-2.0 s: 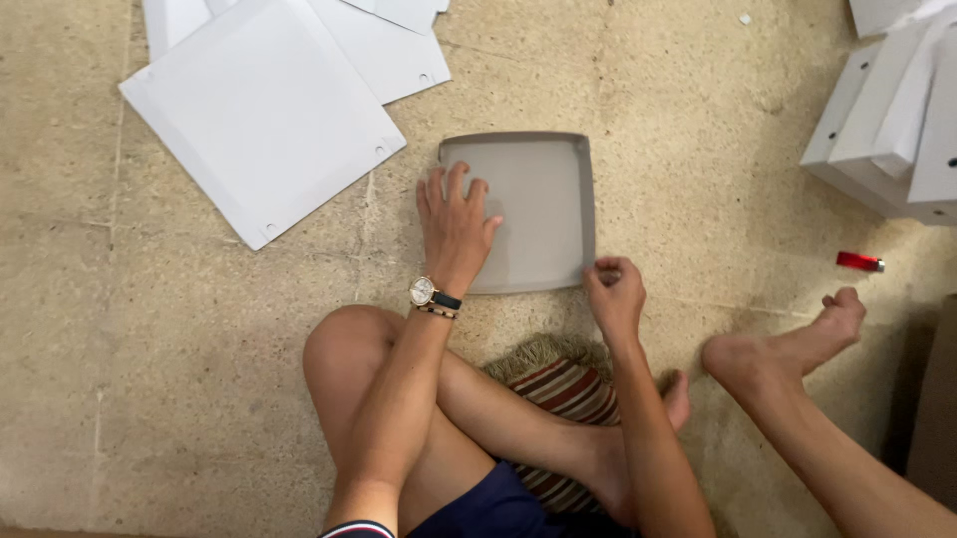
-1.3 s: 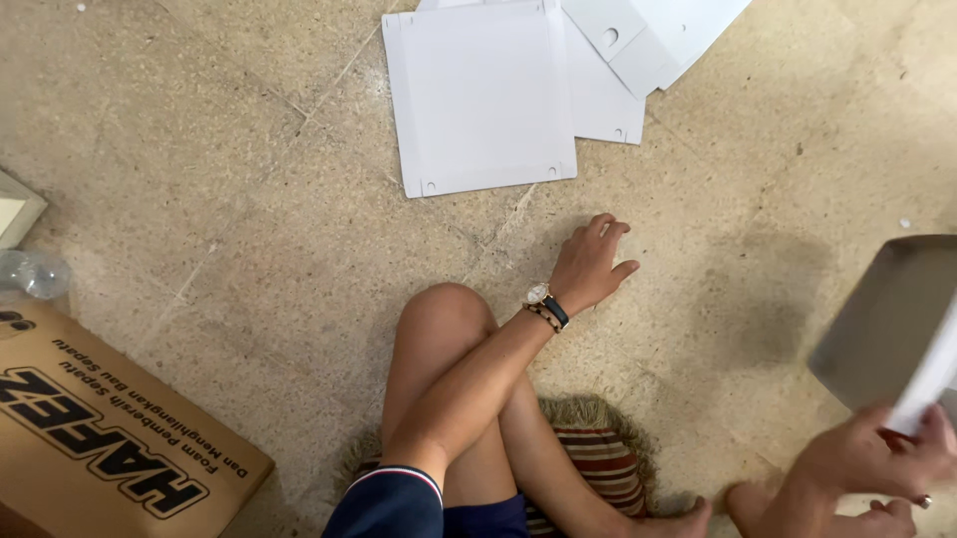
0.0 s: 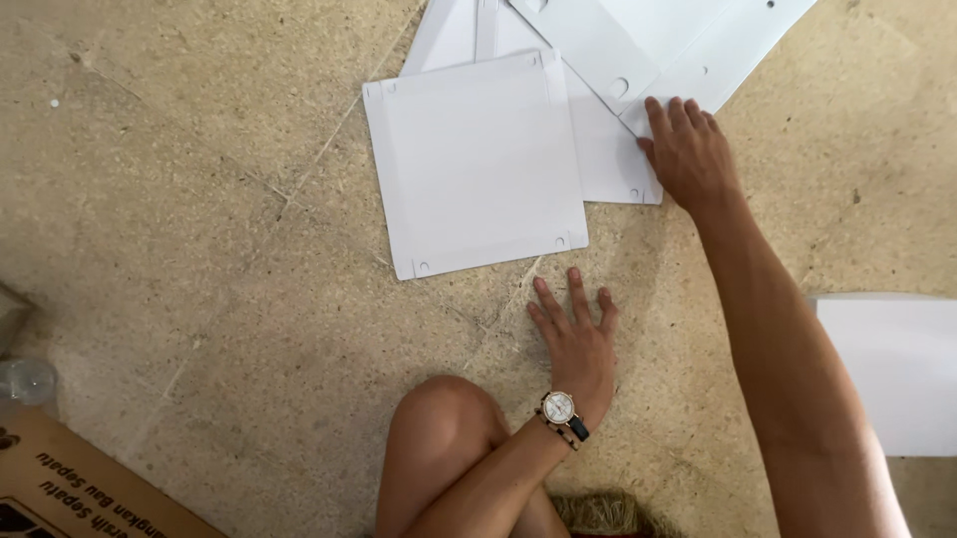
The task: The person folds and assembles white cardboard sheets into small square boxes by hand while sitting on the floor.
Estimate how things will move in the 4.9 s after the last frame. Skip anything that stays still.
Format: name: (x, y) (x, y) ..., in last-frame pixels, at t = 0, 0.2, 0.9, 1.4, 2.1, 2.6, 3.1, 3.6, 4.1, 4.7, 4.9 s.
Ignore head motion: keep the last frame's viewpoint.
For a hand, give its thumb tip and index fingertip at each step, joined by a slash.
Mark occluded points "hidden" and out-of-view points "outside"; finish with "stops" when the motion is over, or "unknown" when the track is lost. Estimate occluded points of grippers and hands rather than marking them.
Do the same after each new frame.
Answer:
foldable cardboard box base with holes, grey inside: (700, 33) (710, 38) (854, 29) (797, 425) (735, 487) (756, 418) (762, 419) (761, 419) (756, 416) (779, 503) (755, 465)
left hand: (590, 351)/(601, 296) (583, 347)/(604, 293) (587, 338)/(603, 295) (602, 280)/(585, 262) (600, 324)/(566, 268) (608, 326)/(574, 272) (610, 329)/(576, 273) (609, 329)/(574, 274) (610, 328)/(575, 272) (598, 327)/(572, 266) (597, 336)/(582, 274)
right hand: (641, 141)/(653, 102) (646, 136)/(644, 105) outside (954, 449)/outside (789, 509)/(789, 485) outside outside outside outside (739, 510)/(717, 500) (622, 501)/(660, 476)

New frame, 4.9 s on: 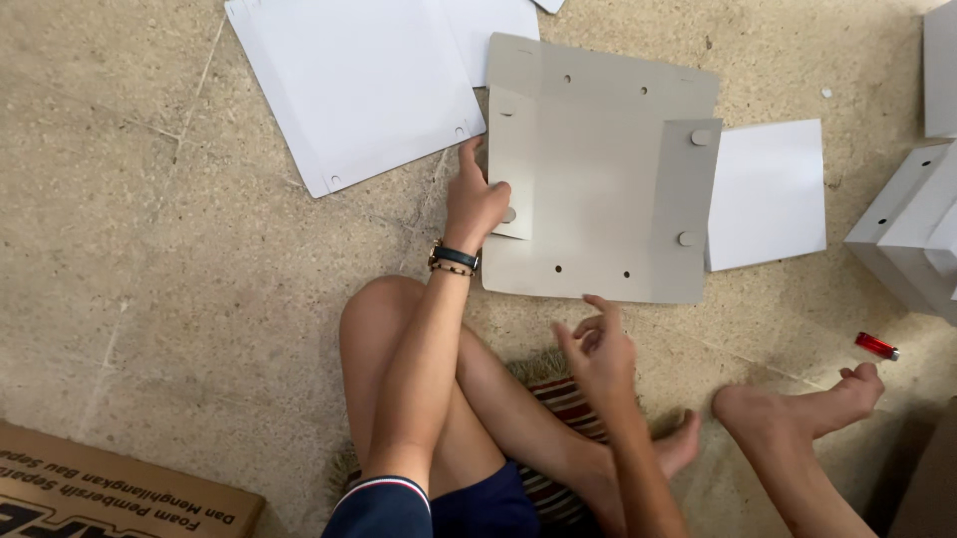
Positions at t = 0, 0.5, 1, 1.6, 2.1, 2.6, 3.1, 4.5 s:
foldable cardboard box base with holes, grey inside: (595, 173) (606, 169) (627, 169) (640, 168) (639, 169) (648, 162) (624, 192) (636, 177)
left hand: (503, 188)/(480, 136) (526, 200)/(494, 122) (586, 228)/(582, 178) (599, 269)/(610, 229) (601, 245)/(595, 239) (611, 236)/(608, 238) (637, 260)/(642, 251) (662, 285)/(676, 281)
right hand: (554, 328)/(583, 301) (585, 290)/(583, 282) (626, 273)/(627, 279) (612, 261)/(619, 265) (613, 309)/(642, 306) (585, 277)/(587, 274) (682, 336)/(680, 322) (671, 305)/(696, 319)

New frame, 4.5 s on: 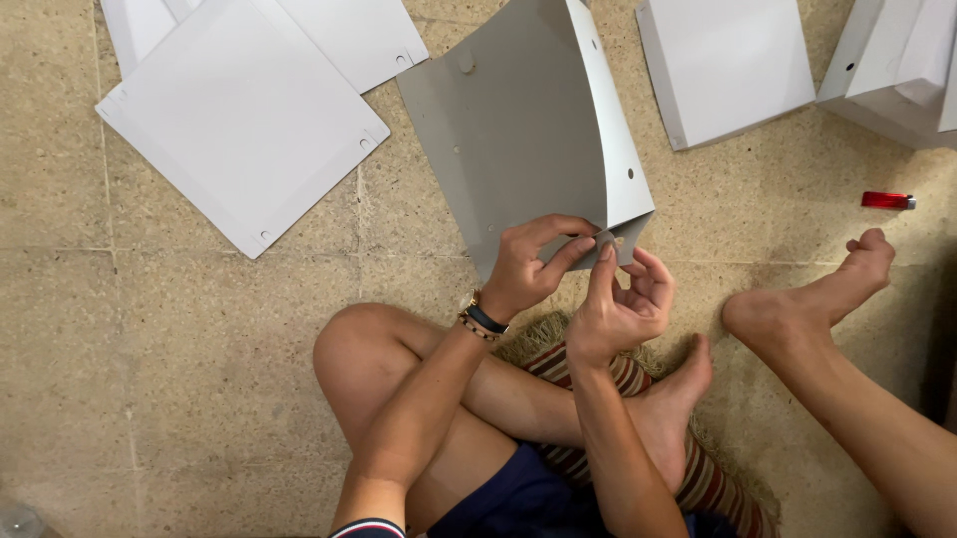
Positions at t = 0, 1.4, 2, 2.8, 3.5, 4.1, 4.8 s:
foldable cardboard box base with holes, grey inside: (526, 134) (518, 133) (515, 131) (521, 139) (527, 139) (548, 112) (553, 108)
left hand: (587, 238)/(598, 230) (581, 229)/(590, 221) (579, 233)/(604, 215) (529, 244)/(521, 224) (520, 309)/(536, 254) (543, 233)/(537, 249) (578, 214)/(566, 232)
right hand: (612, 251)/(641, 257) (596, 255)/(630, 256) (607, 260)/(632, 233) (490, 300)/(502, 289) (564, 256)/(573, 255) (609, 231)/(608, 240) (585, 238)/(583, 231)

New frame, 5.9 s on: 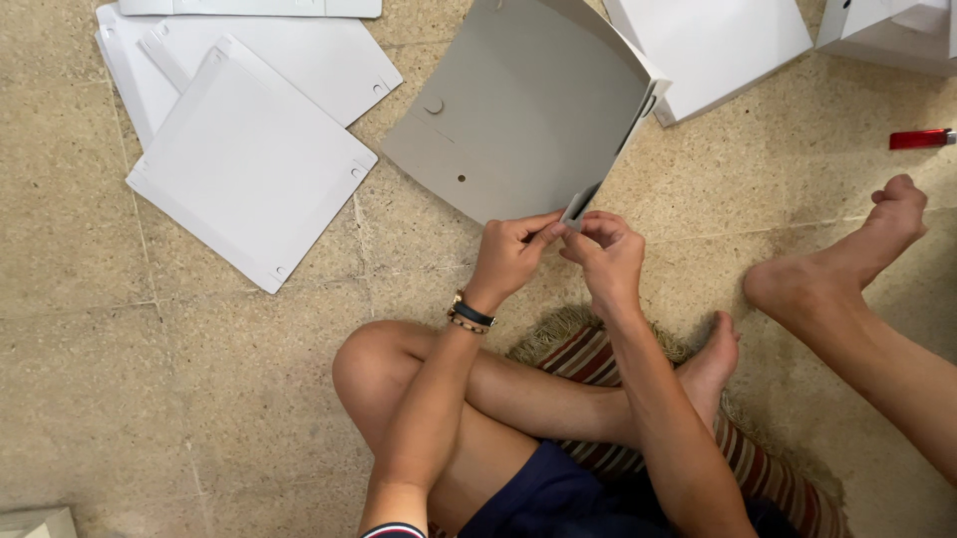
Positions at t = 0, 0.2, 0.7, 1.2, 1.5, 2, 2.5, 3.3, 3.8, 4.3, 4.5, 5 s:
foldable cardboard box base with holes, grey inside: (520, 108) (502, 117) (489, 129) (499, 130) (515, 122) (523, 116) (519, 134) (510, 147) stops
left hand: (558, 227)/(565, 217) (562, 227)/(567, 203) (544, 233)/(574, 203) (411, 252)/(435, 211) (475, 260)/(496, 228) (520, 223)/(537, 222) (554, 222)/(565, 186) (584, 243)/(592, 219) (564, 233)/(585, 215) (563, 236)/(585, 215) (565, 236)/(587, 215) (563, 251)/(590, 217)
right hand: (558, 225)/(571, 225) (570, 223)/(579, 219) (569, 217)/(579, 205) (646, 197)/(662, 192) (523, 265)/(557, 250) (553, 263)/(568, 237) (569, 263)/(581, 254) (606, 248)/(604, 244) (596, 240)/(593, 231) (600, 248)/(596, 243) (600, 247)/(597, 244) (595, 235)/(598, 225)

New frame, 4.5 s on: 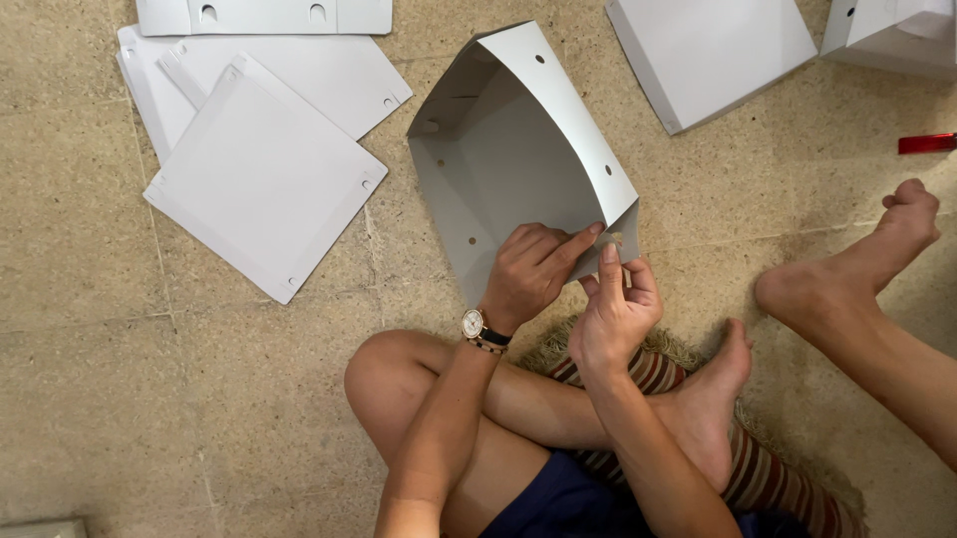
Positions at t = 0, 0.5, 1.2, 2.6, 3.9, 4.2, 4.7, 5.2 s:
foldable cardboard box base with holes, grey inside: (519, 163) (525, 163) (525, 145) (524, 140) (526, 131) (529, 132) (521, 127) (489, 133)
left hand: (578, 246)/(599, 226) (576, 261)/(603, 228) (491, 249)/(520, 218) (530, 230)/(549, 208) (536, 225)/(541, 221) (539, 226)/(544, 223) (538, 230)/(546, 221) (539, 221)/(540, 220)
right hand: (611, 257)/(608, 254) (607, 246)/(610, 235) (643, 156)/(676, 142) (549, 245)/(545, 244) (537, 235)/(541, 239) (537, 236)/(543, 240) (530, 239)/(537, 239) (530, 251)/(530, 229)

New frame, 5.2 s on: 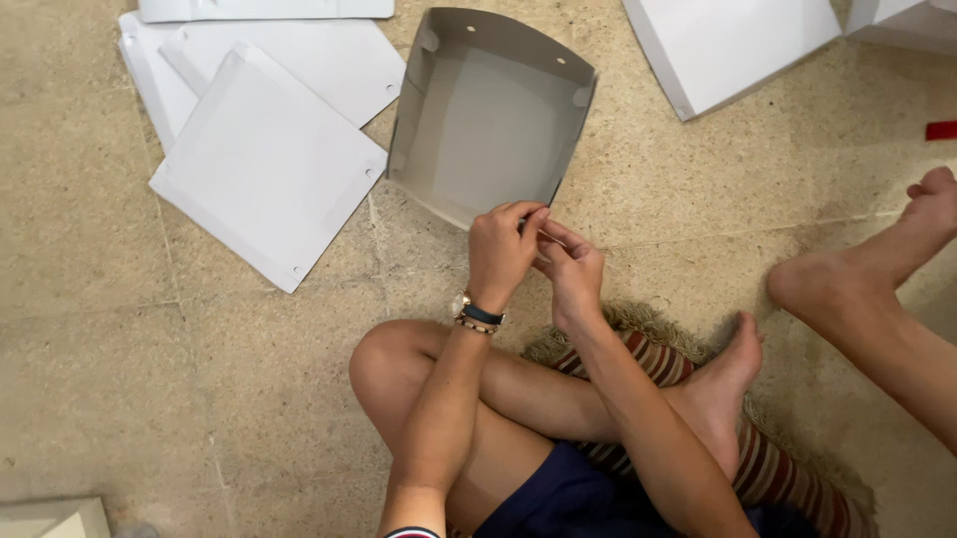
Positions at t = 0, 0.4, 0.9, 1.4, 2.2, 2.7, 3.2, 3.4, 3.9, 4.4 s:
shallow white cardboard box lid: (730, 37) (730, 37) (730, 37) (702, 17) (684, 111) (682, 107) (505, 166) (518, 167) (618, 247) (672, 105)
foldable cardboard box base with holes, grey inside: (490, 120) (405, 157) (408, 164) (371, 175) (388, 205) (402, 216) (338, 242) (338, 242) (338, 242) (435, 203)
left hand: (545, 210)/(546, 209) (523, 202)/(518, 189) (436, 203)/(361, 166) (425, 208)/(367, 161) (420, 199)/(371, 157) (429, 187)/(375, 159) (481, 208)/(479, 167) (476, 210)/(471, 155) (529, 234)/(546, 197) (500, 205)/(457, 153)
right hand: (536, 241)/(536, 219) (559, 250)/(562, 226) (633, 171)/(675, 129) (675, 125)/(694, 57) (715, 198)/(740, 156) (762, 199)/(771, 169) (561, 277)/(564, 257) (595, 261)/(608, 233) (715, 177)/(732, 139) (727, 84)/(701, 95)

